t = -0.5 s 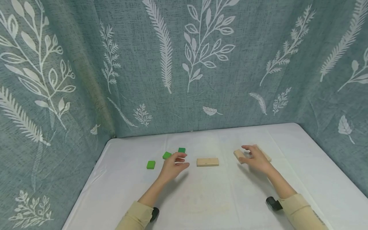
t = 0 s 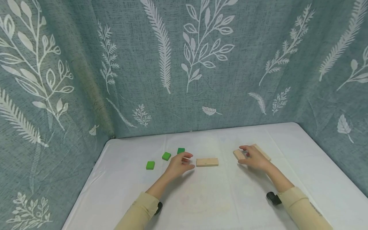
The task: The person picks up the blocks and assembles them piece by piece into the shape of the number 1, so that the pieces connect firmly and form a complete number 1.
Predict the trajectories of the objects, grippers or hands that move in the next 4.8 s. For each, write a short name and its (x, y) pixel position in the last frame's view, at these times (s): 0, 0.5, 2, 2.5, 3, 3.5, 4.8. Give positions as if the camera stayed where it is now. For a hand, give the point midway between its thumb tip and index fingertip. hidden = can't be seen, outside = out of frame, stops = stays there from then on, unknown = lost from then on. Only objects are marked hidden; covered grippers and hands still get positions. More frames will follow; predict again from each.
long light wooden block: (207, 162) (207, 162) (207, 163) (206, 165) (206, 170) (207, 177) (211, 195)
left hand: (186, 159) (190, 160) (191, 163) (191, 165) (190, 170) (190, 177) (193, 194)

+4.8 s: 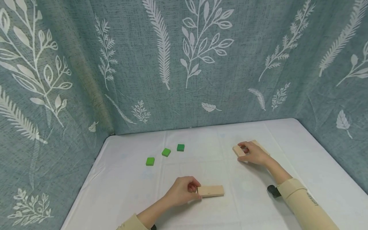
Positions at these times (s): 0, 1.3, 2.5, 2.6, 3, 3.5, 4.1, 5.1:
short light wooden block: (239, 151) (240, 152) (240, 154) (240, 153) (239, 153) (237, 153) (232, 158) (219, 168)
right hand: (229, 150) (231, 151) (232, 153) (232, 152) (232, 153) (230, 154) (225, 158) (213, 168)

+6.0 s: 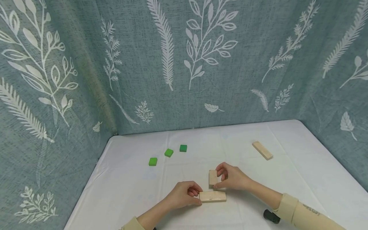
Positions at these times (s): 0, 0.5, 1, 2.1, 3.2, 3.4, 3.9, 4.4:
right hand: (207, 177) (206, 179) (206, 180) (206, 179) (209, 176) (211, 174) (218, 169) (224, 162)

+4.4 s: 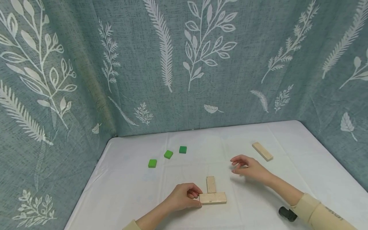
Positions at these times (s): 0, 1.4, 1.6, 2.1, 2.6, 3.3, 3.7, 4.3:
right hand: (223, 164) (245, 148) (249, 146) (254, 145) (256, 147) (253, 149) (253, 149) (249, 149)

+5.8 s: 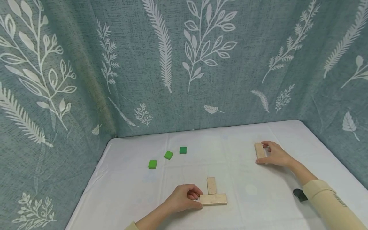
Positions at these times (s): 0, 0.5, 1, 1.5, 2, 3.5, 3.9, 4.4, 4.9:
long light wooden block: (260, 151) (260, 151) (255, 151) (250, 150) (245, 151) (224, 157) (218, 160) (214, 163) (211, 165)
right hand: (249, 150) (249, 148) (245, 148) (241, 148) (235, 148) (215, 155) (210, 158) (205, 160) (202, 162)

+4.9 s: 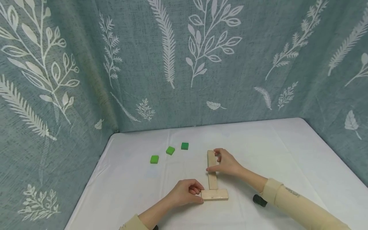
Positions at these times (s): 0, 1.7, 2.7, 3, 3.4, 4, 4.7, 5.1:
right hand: (203, 158) (201, 160) (202, 159) (202, 159) (203, 156) (199, 153) (192, 148) (187, 146)

